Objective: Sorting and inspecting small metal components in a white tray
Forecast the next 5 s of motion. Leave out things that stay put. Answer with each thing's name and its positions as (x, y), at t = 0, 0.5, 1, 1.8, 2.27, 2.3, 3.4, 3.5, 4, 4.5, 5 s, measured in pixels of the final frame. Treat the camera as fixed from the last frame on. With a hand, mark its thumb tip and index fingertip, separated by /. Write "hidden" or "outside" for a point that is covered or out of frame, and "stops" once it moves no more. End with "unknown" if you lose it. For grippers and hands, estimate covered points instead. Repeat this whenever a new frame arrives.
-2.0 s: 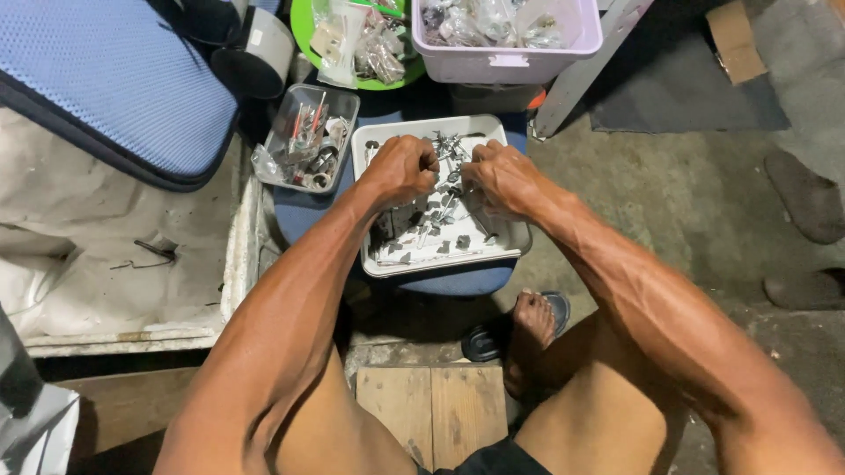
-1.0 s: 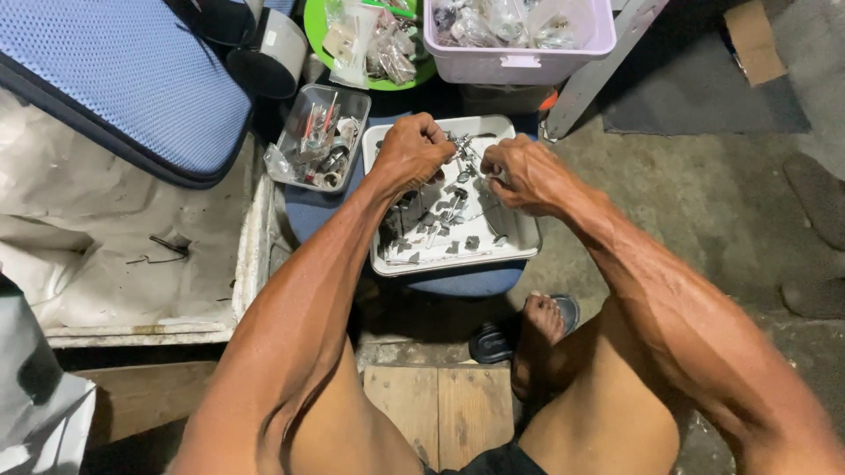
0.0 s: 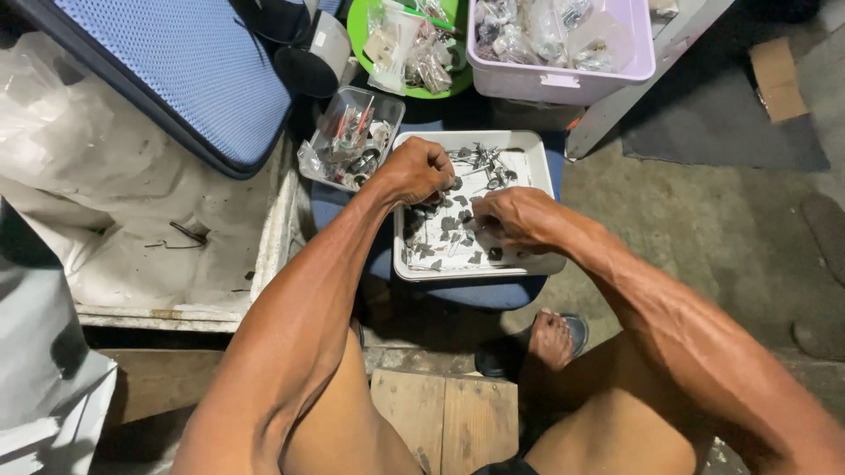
silver-capped roofing nail: (495, 253) (495, 253) (495, 253) (481, 241) (523, 188) (528, 187) (514, 200) (511, 199) (493, 191) (490, 182) hidden
small bunch of metal nails: (452, 181) (459, 179) (467, 178) (443, 175) (427, 172) (426, 172) (434, 177) (441, 168) (459, 176) (475, 176) (443, 185)
left hand: (446, 180)/(452, 178) (451, 179)/(458, 176) (466, 177)/(472, 173) (442, 184)/(444, 186) (422, 185)/(426, 187) (418, 183)/(421, 187) (435, 179)/(437, 181) (441, 169)/(445, 168) (458, 177)/(461, 172) (481, 183)/(487, 180) (439, 199)/(440, 199)
right hand: (492, 233)/(482, 228) (487, 203)/(483, 200) (500, 185)/(492, 180) (485, 228)/(480, 221) (525, 197)/(519, 192) (531, 192)/(523, 188) (517, 200)/(509, 196) (511, 202)/(501, 196) (497, 193)/(485, 187) (496, 188)/(491, 184) (513, 196)/(508, 193)

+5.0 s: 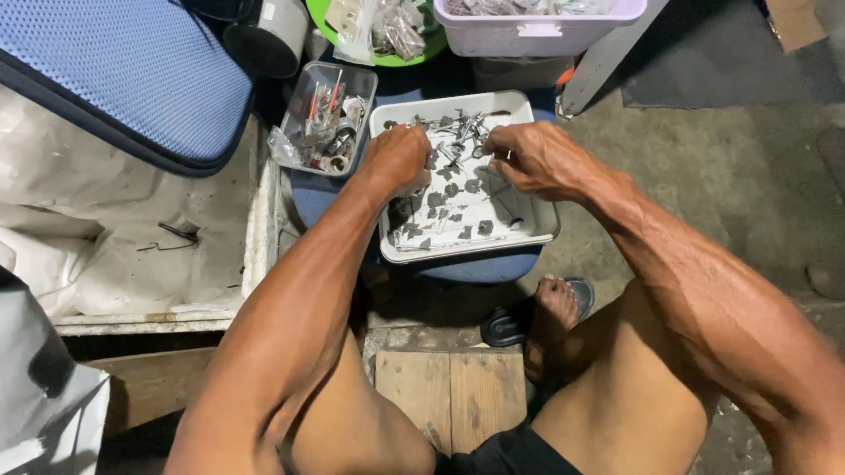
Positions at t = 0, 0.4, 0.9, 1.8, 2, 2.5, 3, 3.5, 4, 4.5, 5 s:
small bunch of metal nails: (425, 158) (431, 155) (418, 144) (402, 148) (405, 146) (405, 148) (408, 147) (419, 144) (415, 145) (418, 146) (406, 119)
left hand: (422, 174)/(423, 174) (426, 163)/(425, 166) (417, 143)/(418, 151) (400, 153)/(410, 152) (402, 155)/(412, 155) (404, 155)/(412, 157) (408, 154)/(414, 157) (416, 152)/(425, 154) (400, 156)/(414, 153) (404, 153)/(418, 152) (398, 119)/(397, 121)
right hand: (496, 164)/(491, 161) (522, 183)/(517, 173) (532, 157)/(529, 155) (457, 162)/(445, 142) (457, 166)/(445, 142) (439, 186)/(424, 160) (447, 171)/(440, 163) (493, 138)/(484, 137) (469, 133)/(464, 112) (515, 109)/(499, 111) (490, 134)/(485, 131)

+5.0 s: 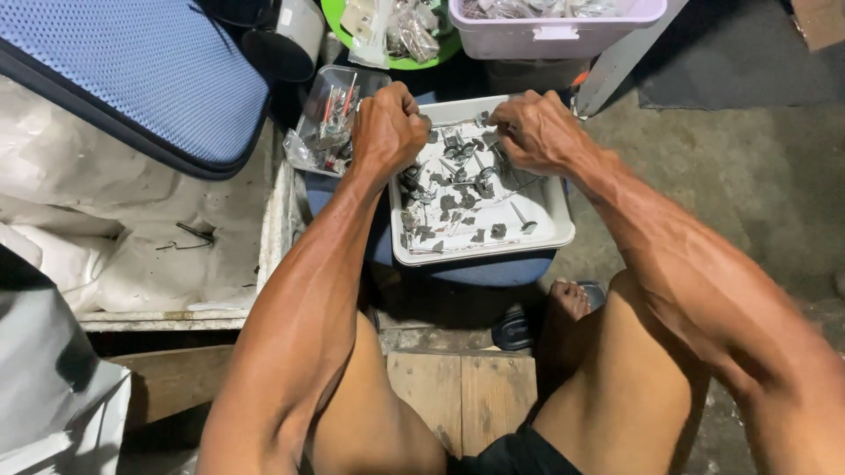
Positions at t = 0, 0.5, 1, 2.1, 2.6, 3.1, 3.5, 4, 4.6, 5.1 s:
small bunch of metal nails: (421, 121) (404, 128) (409, 128) (446, 140) (442, 140) stops
left hand: (413, 121)/(412, 124) (397, 129)/(402, 132) (404, 129)/(407, 134) (436, 147)/(445, 146) (440, 146)/(443, 147) (440, 147)/(442, 149) stops
right hand: (506, 136)/(500, 133) (448, 140)/(437, 125) (451, 161)/(452, 162) (513, 114)/(509, 66) (535, 174)/(527, 174) (517, 175)/(511, 166) (520, 168)/(526, 165) (487, 183)/(477, 175) (497, 168)/(494, 156) (504, 166)/(497, 154)

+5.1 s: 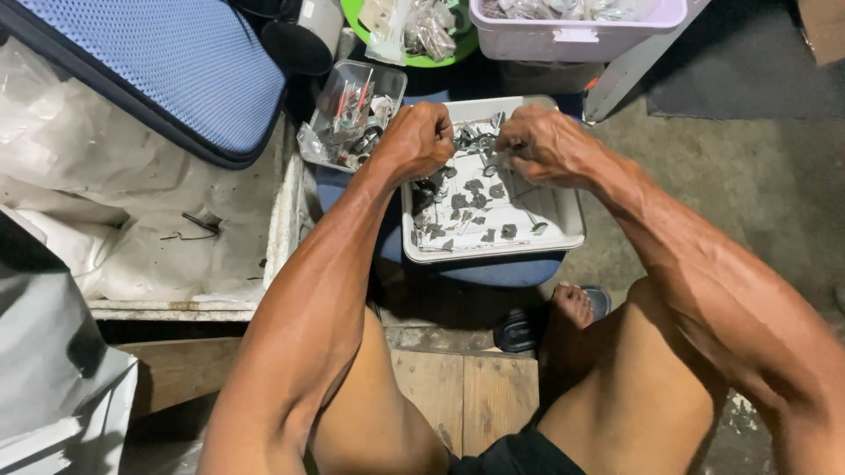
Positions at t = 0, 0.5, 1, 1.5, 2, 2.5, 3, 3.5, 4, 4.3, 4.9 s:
long roofing nail with round cap: (535, 222) (535, 222) (538, 222) (526, 175) (537, 148) hidden hidden hidden hidden hidden hidden
nail with shiny domed cap: hidden hidden hidden hidden hidden hidden hidden (468, 175) (492, 137) (493, 138) (483, 139)
small bunch of metal nails: (448, 139) (452, 140) (457, 140) (459, 139) (458, 141) (457, 140) (439, 122) (436, 130) (470, 137) stops
left hand: (447, 145)/(447, 149) (449, 151)/(451, 153) (454, 148)/(456, 150) (456, 150)/(459, 151) (456, 150)/(458, 153) (453, 148)/(456, 150) (433, 124)/(438, 122) (430, 135)/(434, 132) (461, 136)/(464, 138) stops
right hand: (515, 168)/(507, 155) (530, 149)/(530, 141) (543, 232)/(539, 223) (534, 172)/(532, 167) (548, 160)/(548, 160) (529, 159)/(530, 156) (445, 205)/(444, 190) (475, 177)/(479, 180) (496, 138)/(499, 142) (494, 139)/(496, 142) (487, 142)/(489, 144)

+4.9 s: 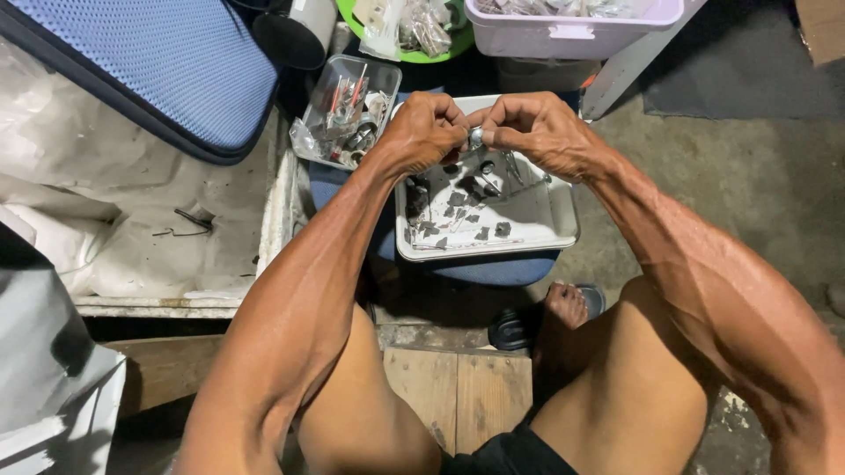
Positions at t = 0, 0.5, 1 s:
small bunch of metal nails: (463, 139) (473, 136) (436, 130)
left hand: (458, 135)/(461, 132) (481, 130)/(477, 130) (423, 120)/(435, 124)
right hand: (481, 139)/(482, 140) (487, 136)/(496, 146) (509, 143)/(524, 137)

